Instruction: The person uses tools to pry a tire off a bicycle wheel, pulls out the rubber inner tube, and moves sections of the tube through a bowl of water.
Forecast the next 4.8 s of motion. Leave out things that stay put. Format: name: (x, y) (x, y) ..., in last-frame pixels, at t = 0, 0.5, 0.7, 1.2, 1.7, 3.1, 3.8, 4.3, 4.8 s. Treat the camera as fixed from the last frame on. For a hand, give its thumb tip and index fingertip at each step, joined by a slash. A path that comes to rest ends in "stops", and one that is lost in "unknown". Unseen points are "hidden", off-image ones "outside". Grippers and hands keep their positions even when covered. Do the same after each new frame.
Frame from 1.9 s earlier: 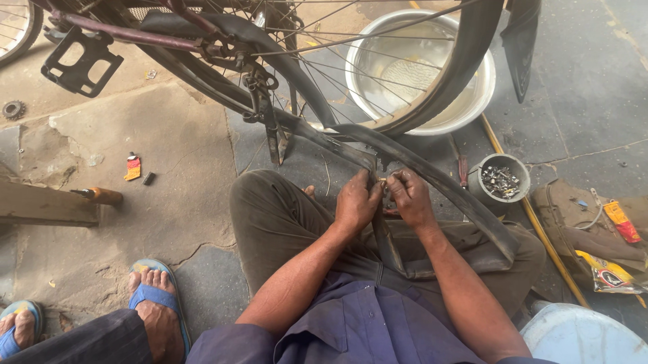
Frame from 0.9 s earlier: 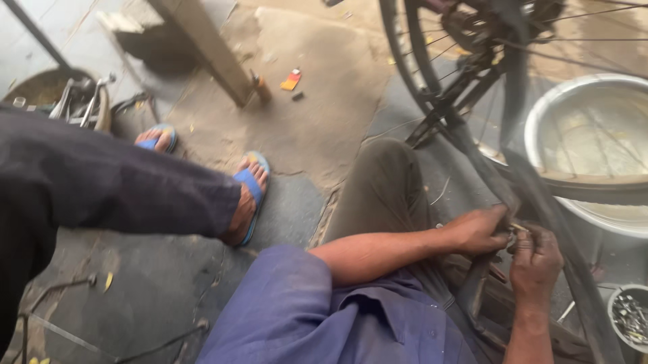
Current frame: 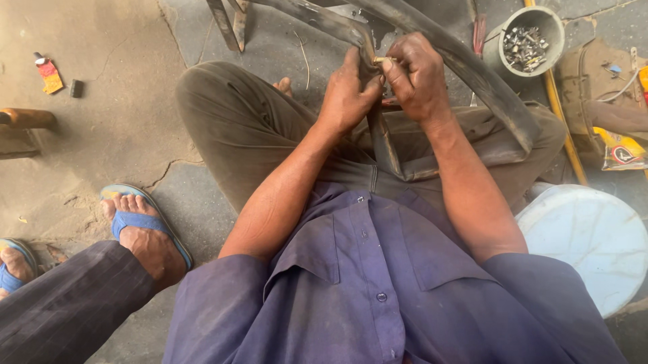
black rubber inner tube: (378, 126) (378, 126) (377, 125) (378, 126) (379, 132) (382, 136) (389, 128) (386, 134) (391, 139)
yellow air hose with brass nozzle: (557, 106) (557, 106) (557, 106) (557, 106) (557, 106) (557, 106) (595, 123) outside outside
left hand: (379, 76)/(365, 58) (380, 79)/(367, 64) (380, 80)/(368, 64) (380, 80)/(372, 57) (382, 82)/(373, 67) (375, 83)/(383, 77) (377, 76)/(390, 72) (374, 76)/(383, 68) (372, 80)/(387, 80)
right hand: (385, 61)/(392, 59) (387, 61)/(392, 63) (381, 63)/(387, 70) (393, 51)/(395, 67) (394, 67)/(392, 69) (587, 197)/(597, 201) (612, 248)/(634, 255) outside outside

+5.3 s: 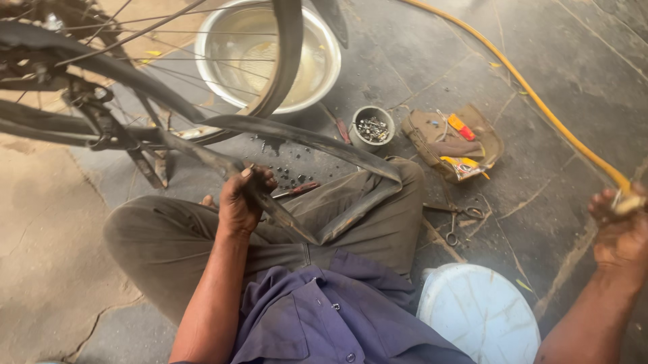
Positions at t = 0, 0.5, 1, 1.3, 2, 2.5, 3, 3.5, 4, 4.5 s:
black rubber inner tube: (278, 210) (277, 205) (280, 210) (270, 201) (251, 211) (255, 210) (246, 192) (248, 195) (251, 193) (254, 207)
yellow air hose with brass nozzle: (521, 81) (446, 27) (397, 52) (398, 67) (355, 73) (382, 62) (346, 132) (333, 133) (331, 131) (325, 130)
left hand: (246, 173)/(256, 170) (247, 164)/(255, 161) (253, 157)/(261, 157) (251, 166)/(256, 170) (231, 169)/(246, 173) (223, 169)/(229, 174) (224, 154)/(234, 159) (226, 158)/(234, 161) (228, 158)/(238, 161) (229, 165)/(234, 171)
right hand: (643, 198)/(637, 187) (461, 142)/(470, 126) (289, 146)/(295, 122) (298, 243)/(286, 248) (268, 259)/(264, 269) (245, 176)/(249, 175) (240, 149)/(243, 145) (235, 159)/(241, 150) (240, 156)/(245, 151) (239, 163)/(243, 157)

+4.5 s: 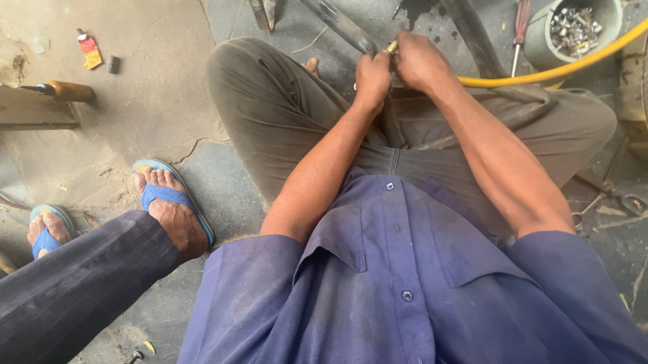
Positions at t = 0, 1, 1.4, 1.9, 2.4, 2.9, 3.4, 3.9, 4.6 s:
black rubber inner tube: (390, 119) (387, 121) (384, 123) (393, 136) (405, 139) (390, 141) (409, 170) (489, 106) (451, 152)
yellow air hose with brass nozzle: (572, 67) (521, 78) outside outside outside outside stops
left hand: (383, 54)/(385, 64) (384, 56)/(386, 68) (379, 52)/(383, 62) (378, 55)/(380, 61) (353, 34)/(360, 42) (333, 38)/(348, 43) (328, 65)/(376, 29) (358, 39)/(337, 32) outside
right hand: (398, 59)/(406, 50) (392, 66)/(400, 56) (415, 70)/(415, 59) (616, 152)/(619, 123) (630, 201)/(624, 190) (638, 135)/outside (576, 117)/(617, 76) outside outside

